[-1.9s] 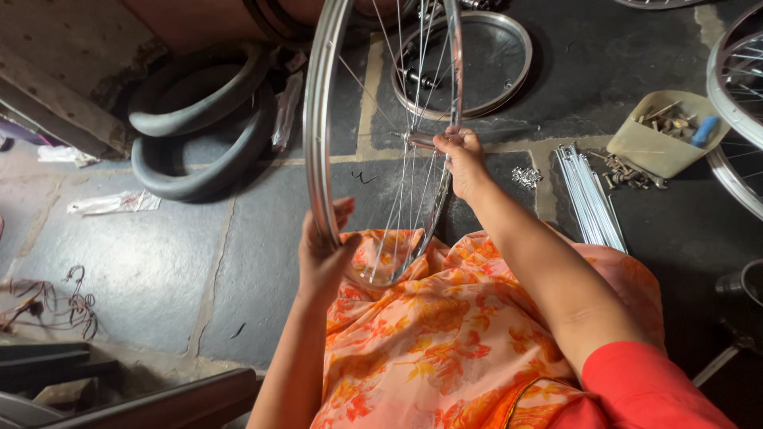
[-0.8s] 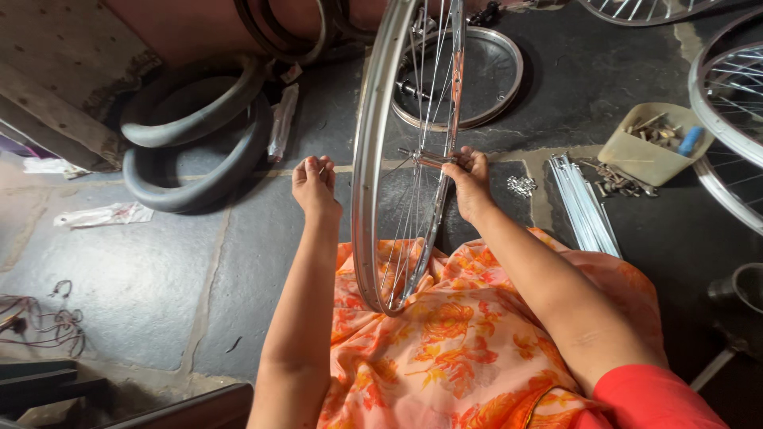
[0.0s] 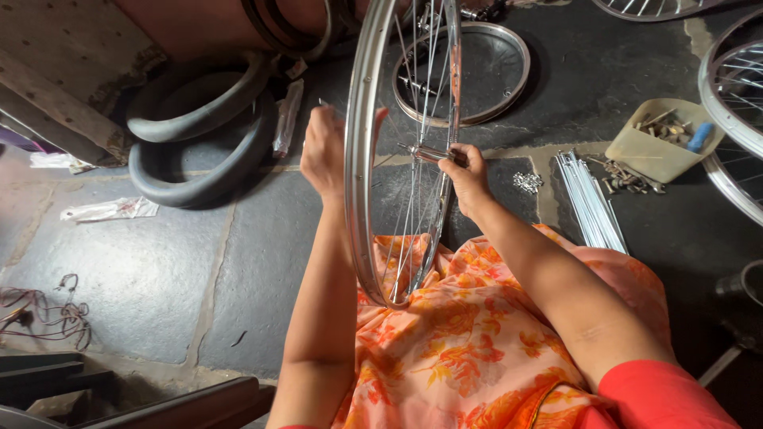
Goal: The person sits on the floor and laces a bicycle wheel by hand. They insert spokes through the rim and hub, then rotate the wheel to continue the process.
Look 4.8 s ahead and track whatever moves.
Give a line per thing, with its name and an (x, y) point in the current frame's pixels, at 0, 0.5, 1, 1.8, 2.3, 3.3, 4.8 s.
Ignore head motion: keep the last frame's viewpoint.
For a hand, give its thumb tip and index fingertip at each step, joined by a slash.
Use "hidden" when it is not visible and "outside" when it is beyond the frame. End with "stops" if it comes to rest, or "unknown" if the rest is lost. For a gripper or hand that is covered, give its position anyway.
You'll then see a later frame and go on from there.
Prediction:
partly laced silver bicycle wheel: (405, 145) (402, 146) (400, 147) (391, 135) (399, 120) (458, 150) (448, 159)
thin steel spoke: (377, 133) (387, 129) (376, 160) (376, 154) (379, 146) hidden (472, 184)
small silver spoke nipple: hidden hidden hidden hidden (528, 190) hidden (512, 227)
left hand: (364, 115)/(335, 120) (373, 111)/(376, 106) (349, 183)/(357, 177) (372, 240)/(375, 204) (369, 232)/(383, 199) (466, 198)/(480, 183) (498, 219)/(502, 213)
right hand: (437, 157)/(448, 141) (435, 158)/(446, 140) (434, 155)/(444, 137) (547, 200)/(545, 192) (522, 192)/(530, 192) (476, 299)/(471, 289) (523, 235)/(515, 226)

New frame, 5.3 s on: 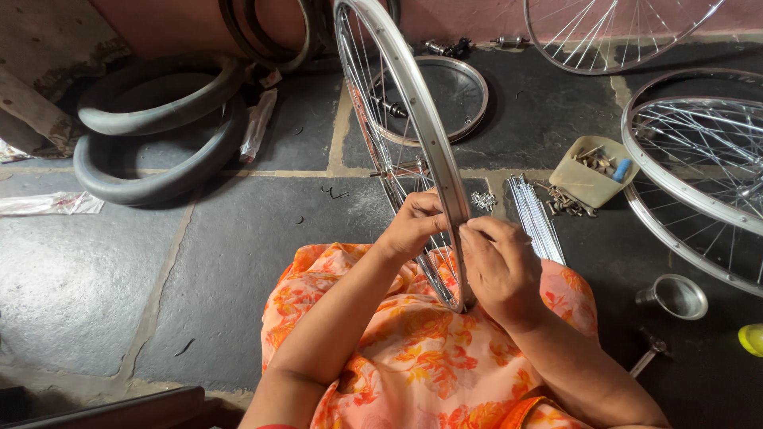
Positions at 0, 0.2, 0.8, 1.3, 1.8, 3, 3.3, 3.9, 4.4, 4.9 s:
partly laced silver bicycle wheel: (408, 161) (409, 161) (404, 162) (404, 161) (406, 162) (407, 159) (408, 157) (411, 155) (369, 146) (366, 142)
left hand: (452, 222)/(458, 218) (453, 219)/(459, 216) (453, 219)/(467, 222) (456, 215)/(470, 213) (455, 214)/(466, 217) (455, 214)/(469, 219) (431, 186)/(426, 174) (427, 169)/(448, 149) (362, 190)/(348, 133) (327, 223)/(316, 170)
right hand: (467, 234)/(463, 224) (459, 236)/(456, 230) (474, 243)/(473, 217) (466, 231)/(465, 218) (452, 276)/(490, 246) (454, 278)/(481, 250) (454, 278)/(481, 251) (451, 280)/(476, 253) (528, 218)/(530, 200) (545, 256)/(557, 257)

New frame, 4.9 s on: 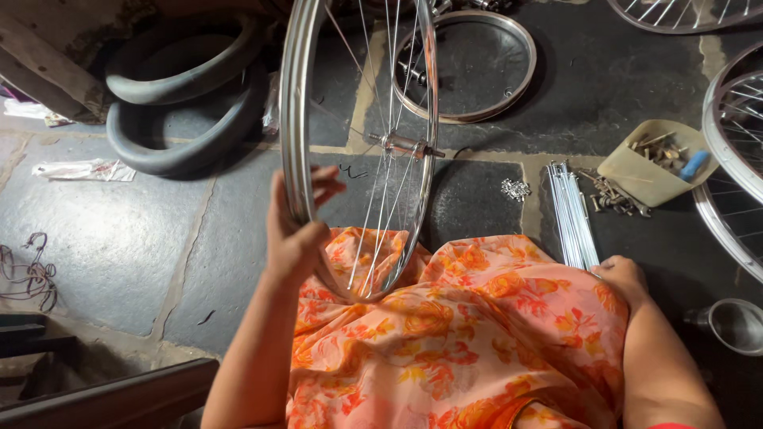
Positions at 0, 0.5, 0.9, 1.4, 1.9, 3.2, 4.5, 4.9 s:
partly laced silver bicycle wheel: (367, 141) (384, 132) (379, 132) (363, 137) (354, 133) (354, 118) (369, 123) (386, 131)
thin steel spoke: hidden (597, 232) (620, 208) (633, 238) hidden (466, 161) (472, 166) (441, 156)
left hand: (321, 232)/(309, 173) (328, 218)/(294, 180) (324, 207)/(311, 177) (308, 212)/(291, 176) (297, 215)/(281, 172) (243, 176)/(234, 130) (265, 196)/(254, 150) (308, 200)/(291, 162)
right hand: (579, 261)/(593, 262) (606, 248)/(620, 256) (661, 254)/(668, 255) (708, 248)/(712, 254) (534, 299)/(536, 304) (552, 185)/(544, 175) (521, 177)/(514, 180) (500, 146)/(492, 153)

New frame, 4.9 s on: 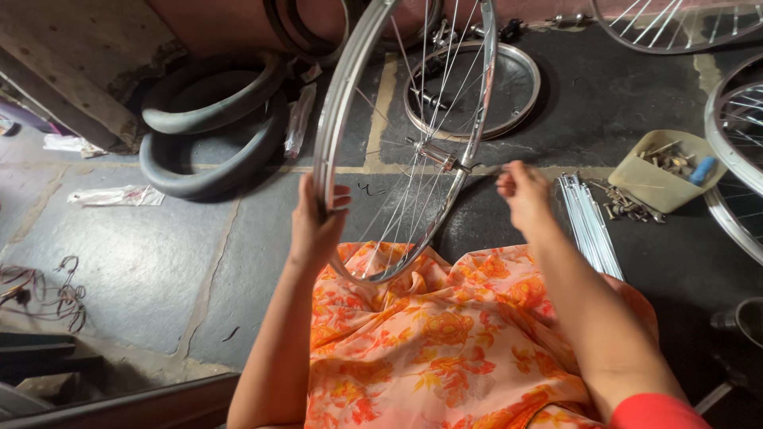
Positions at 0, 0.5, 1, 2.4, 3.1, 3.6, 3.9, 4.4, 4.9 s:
partly laced silver bicycle wheel: (411, 143) (442, 148) (426, 152) (402, 159) (391, 165) (402, 161) (408, 150) (417, 119) (431, 122)
thin steel spoke: (459, 168) (403, 169) (382, 161) (390, 171) (382, 212) (395, 201) (410, 151) (413, 101) (433, 135)
left hand: (340, 208)/(325, 173) (365, 180)/(379, 169) (351, 139)/(354, 135) (380, 167)/(383, 156) (365, 269)/(385, 259) (383, 257)/(390, 243) (400, 180)/(406, 167) (403, 159)/(407, 140) (424, 164)/(420, 159)
right hand: (515, 157)/(507, 164) (460, 161)/(474, 148) (443, 170)/(471, 145) (429, 177)/(440, 156) (430, 179)/(439, 159) (457, 193)/(475, 167) (547, 213)/(546, 205) (523, 208)/(527, 205) (529, 206)/(532, 208)

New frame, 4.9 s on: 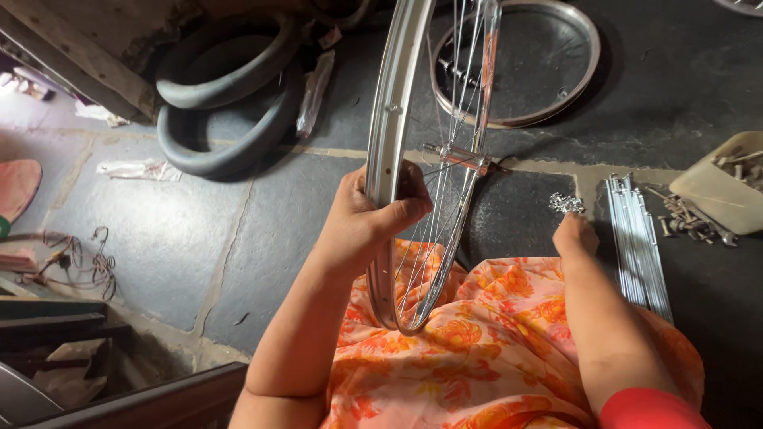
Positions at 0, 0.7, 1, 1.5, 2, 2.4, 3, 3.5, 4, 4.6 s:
partly laced silver bicycle wheel: (435, 153) (453, 205) (480, 195) (477, 197) (447, 206) (436, 229) (433, 223) (432, 222) (433, 225) (433, 215)
thin steel spoke: (438, 169) (477, 215) (491, 231) (485, 225) (461, 220) hidden hidden hidden hidden hidden
small silver spoke nipple: (571, 214) hidden hidden hidden (573, 357) (502, 309) (493, 295) (491, 287) (491, 298) hidden
left hand: (423, 206)/(420, 198) (494, 274)/(519, 254) (506, 254)/(516, 245) (508, 277)/(517, 277) (499, 259)/(506, 257) (499, 269)/(511, 264) (499, 256)/(511, 251) (498, 253)/(507, 250) (495, 271)/(509, 251) (492, 268)/(506, 254)
right hand: (565, 212)/(569, 213) (493, 364)/(487, 361) (517, 372)/(517, 366) (524, 372)/(521, 368) (585, 367)/(582, 358) (520, 313)/(518, 312) (501, 296)/(503, 295) (502, 295)/(492, 290) (508, 324)/(488, 309) (521, 331)/(568, 309)

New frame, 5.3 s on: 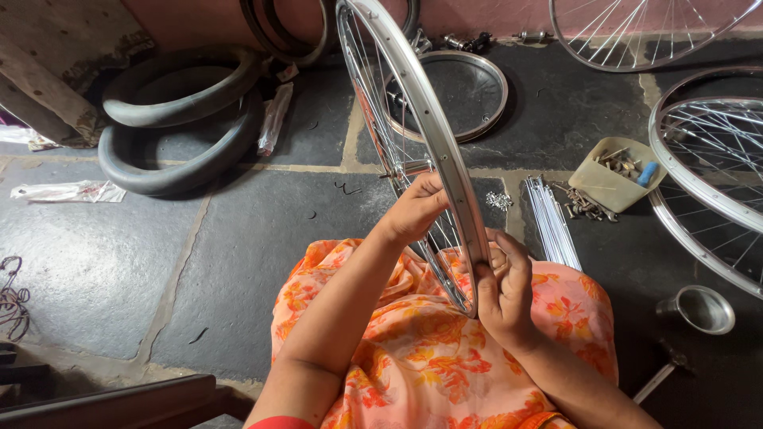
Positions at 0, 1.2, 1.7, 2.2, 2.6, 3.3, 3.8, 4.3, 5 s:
partly laced silver bicycle wheel: (414, 161) (415, 162) (410, 162) (412, 162) (418, 160) (413, 162) (374, 149) (392, 151) (420, 140)
left hand: (456, 193)/(467, 199) (455, 196)/(466, 193) (449, 197)/(458, 197) (457, 198)/(468, 201) (438, 174)/(438, 161) (432, 168)/(447, 152) (345, 191)/(338, 132) (355, 257)/(343, 201) (352, 218)/(340, 151)
right hand: (482, 267)/(496, 235) (485, 275)/(494, 247) (480, 277)/(486, 250) (482, 277)/(488, 251) (485, 275)/(489, 250) (478, 277)/(485, 251) (459, 250)/(455, 222) (567, 266)/(585, 255) (582, 260)/(592, 261)

